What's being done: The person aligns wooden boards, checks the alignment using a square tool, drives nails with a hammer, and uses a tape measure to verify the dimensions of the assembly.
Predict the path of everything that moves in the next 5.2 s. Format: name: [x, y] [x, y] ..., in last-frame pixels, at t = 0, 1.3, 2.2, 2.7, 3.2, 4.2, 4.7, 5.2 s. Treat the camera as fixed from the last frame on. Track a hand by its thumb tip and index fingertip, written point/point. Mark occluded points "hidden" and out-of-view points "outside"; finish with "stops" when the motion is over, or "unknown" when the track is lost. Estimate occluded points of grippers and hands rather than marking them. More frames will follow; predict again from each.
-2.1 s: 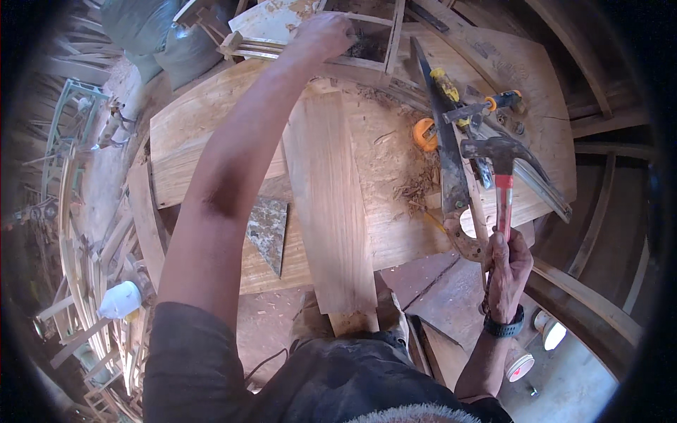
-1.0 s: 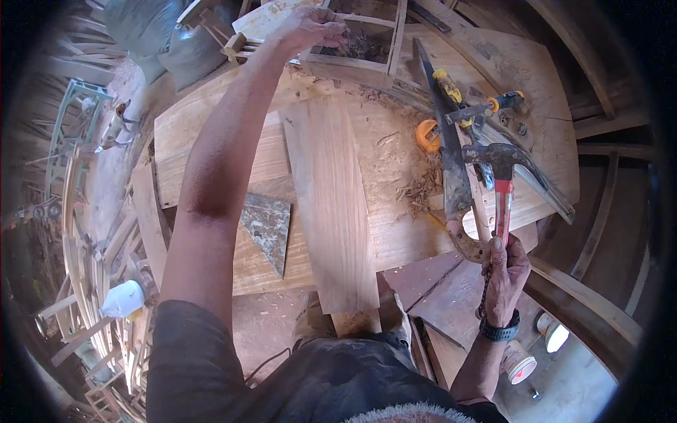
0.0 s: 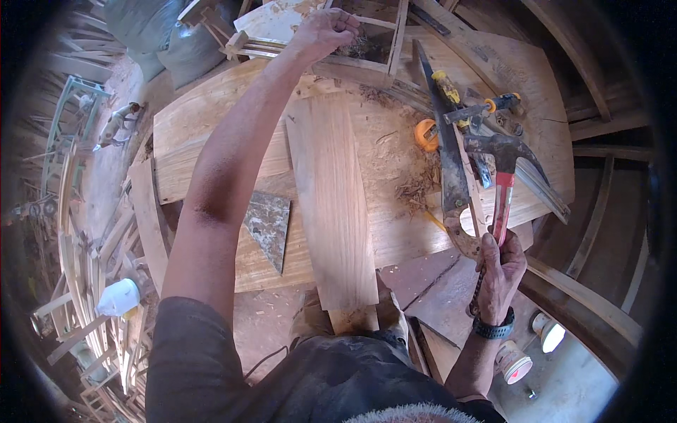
red-handled claw hammer: [505, 182] [427, 11] [433, 17] [407, 47] [398, 159] [336, 142] [344, 126] [339, 132]
small metal nail: hidden [364, 39] [383, 48] [301, 106] [309, 122] [309, 129] stops
left hand: [351, 33]/[356, 23] [362, 35]/[366, 11] [370, 45]/[371, 32] [293, 99]/[302, 88] [305, 125]/[306, 110] [308, 134]/[301, 107] [313, 140]/[301, 116] [320, 154]/[262, 100]
right hand: [488, 232]/[487, 233] [400, 63]/[410, 65] [388, 51]/[405, 56] [397, 115]/[402, 125] [406, 221]/[407, 223] [380, 199]/[368, 155] [383, 196]/[370, 152] [377, 196]/[365, 154]

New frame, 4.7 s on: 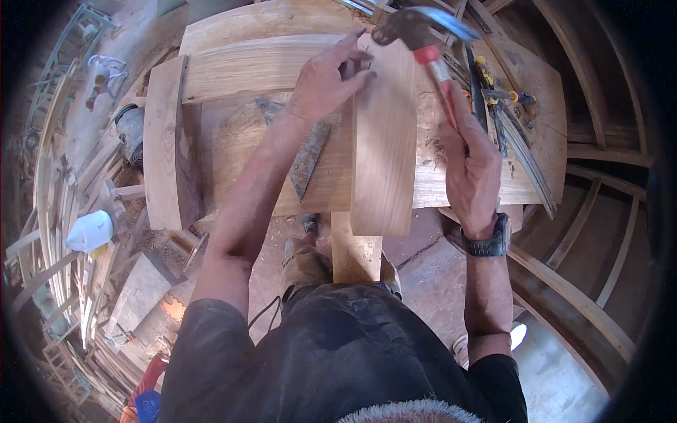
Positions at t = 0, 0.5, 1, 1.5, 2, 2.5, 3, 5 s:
red-handled claw hammer: [429, 59] [429, 60] [418, 56] [401, 76] [436, 51] [407, 68] [403, 72] [456, 49]
left hand: [372, 72]/[365, 49] [372, 87]/[333, 25] [371, 87]/[334, 27] stops
right hand: [444, 126]/[449, 83] [443, 122]/[451, 81] [442, 120]/[441, 79] [435, 130]/[433, 86] [437, 121]/[441, 78] [437, 124]/[436, 80] [440, 123]/[439, 82] [466, 97]/[475, 64]

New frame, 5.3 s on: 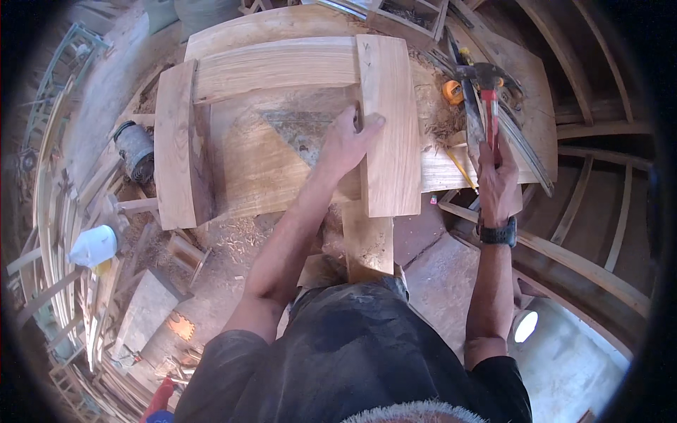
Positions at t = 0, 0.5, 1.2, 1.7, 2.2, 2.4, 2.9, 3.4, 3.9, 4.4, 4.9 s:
red-handled claw hammer: [489, 97] [517, 134] [517, 144] [507, 145] [517, 146] stops
triangular metal square: [301, 131] [301, 131] [301, 131] [301, 131] [306, 129] [308, 128] [293, 133] [293, 133] [293, 133] [287, 132] [288, 142]
thick wooden block with knot: [177, 146] [177, 146] [181, 141] [171, 138] [189, 145] [186, 146] [184, 145] [189, 147] [191, 148] [195, 148] [178, 144]
thick pale wooden block: [390, 125] [387, 123] [387, 123] [387, 123] [387, 123] [387, 123] [393, 120] [398, 123] [387, 117] [322, 97] [322, 97]
flat pale wooden board: [277, 66] [277, 66] [277, 66] [277, 66] [277, 66] [277, 66] [271, 66] [275, 71] [270, 69] [253, 67] [253, 67]
left hand: [378, 115]/[361, 107] [304, 162]/[305, 140] [200, 146]/[161, 133] [196, 152]/[157, 137] [195, 116]/[160, 97] [194, 112]/[171, 87] [183, 102]/[171, 84] [173, 85]/[186, 67] [173, 82]/[186, 70] [180, 90]/[180, 84] [179, 126]/[163, 105]
right hand: [485, 141]/[494, 122] [507, 157]/[513, 149] [506, 155]/[513, 148] [510, 144]/[518, 143] [308, 156]/[335, 113] [310, 150]/[333, 114] [412, 61]/[432, 53] [411, 68]/[411, 66] [407, 60]/[419, 57] [300, 147]/[311, 100] [301, 133]/[309, 106]

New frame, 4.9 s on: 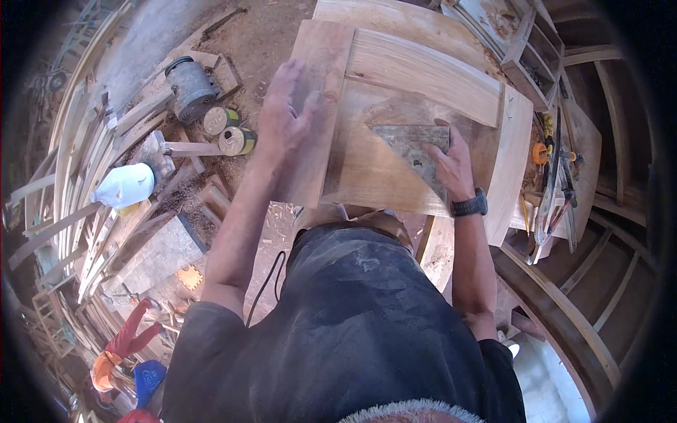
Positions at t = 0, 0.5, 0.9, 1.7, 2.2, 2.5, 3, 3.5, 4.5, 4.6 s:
triangular metal square: [420, 150] [405, 145] [388, 141] [402, 126] [405, 140] [407, 133] [401, 136] [375, 119] [362, 117] [361, 116]
left hand: [316, 91]/[299, 59] [387, 143]/[391, 121] [374, 137]/[378, 127] [365, 128]/[368, 121] [376, 126]/[379, 120] [413, 171]/[424, 149] [392, 148]/[380, 120] [369, 138]/[369, 126] [351, 140]/[358, 129] [351, 140]/[357, 128]
right hand: [427, 144]/[438, 120] [417, 135]/[421, 100] [410, 160]/[396, 111] [415, 152]/[443, 95] [426, 138]/[437, 106] [433, 134]/[414, 126] [415, 135]/[406, 103] [416, 140]/[405, 86] [402, 106]/[388, 78] [403, 103]/[386, 76]

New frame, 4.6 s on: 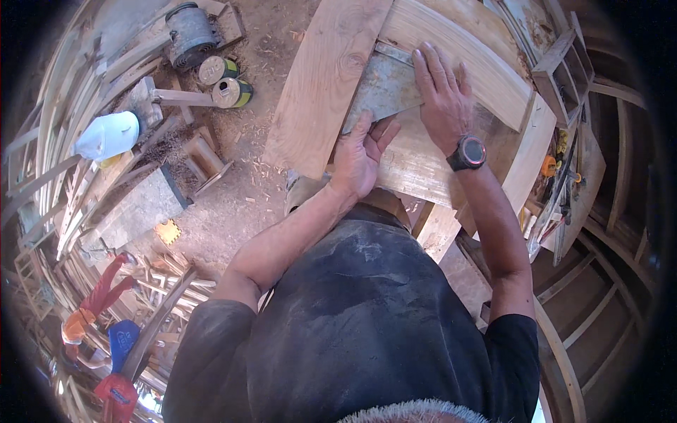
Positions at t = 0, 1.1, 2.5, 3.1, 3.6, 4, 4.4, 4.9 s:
left hand: [366, 109]/[374, 98] [334, 56]/[309, 19] outside outside outside outside outside outside
right hand: [427, 82]/[418, 50] [423, 80]/[409, 46] [421, 81]/[407, 49] [430, 87]/[412, 52] [426, 77]/[400, 44] stops

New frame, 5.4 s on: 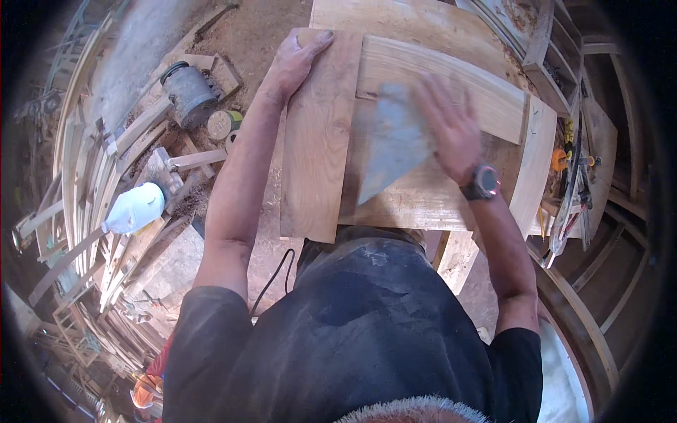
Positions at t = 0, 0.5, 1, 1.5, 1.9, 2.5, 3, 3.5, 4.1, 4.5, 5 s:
triangular metal square: [394, 135] [579, 119] [581, 123] [575, 129] [578, 134] [587, 141] [572, 118] [565, 105] [554, 134] [559, 212] hidden
thick wooden block with knot: [319, 132] [317, 133] [321, 130] [322, 120] [323, 114] [327, 113] [325, 123] [309, 132] stops
thick pale wooden block: [532, 169] [532, 169] [532, 169] [517, 169] [517, 167] [524, 184] [518, 176] [516, 178] [515, 171] [519, 176] [519, 176]
left hand: [333, 33]/[320, 33] [326, 34]/[316, 34] [327, 40]/[315, 38] [332, 50]/[310, 41] [330, 61]/[308, 45] [334, 66]/[311, 43] [332, 51]/[312, 40] [322, 38]/[298, 28] [321, 40]/[297, 41] [282, 73]/[301, 73] [272, 88]/[298, 87]
right hand: [438, 118]/[420, 86] [561, 130]/[562, 128] [557, 146]/[556, 125] [555, 147]/[557, 133] [548, 155]/[554, 138] [552, 164]/[560, 150] [551, 130]/[559, 123] [548, 120]/[544, 118] [547, 140]/[547, 136] [562, 200]/[553, 189] [405, 248]/[407, 234]

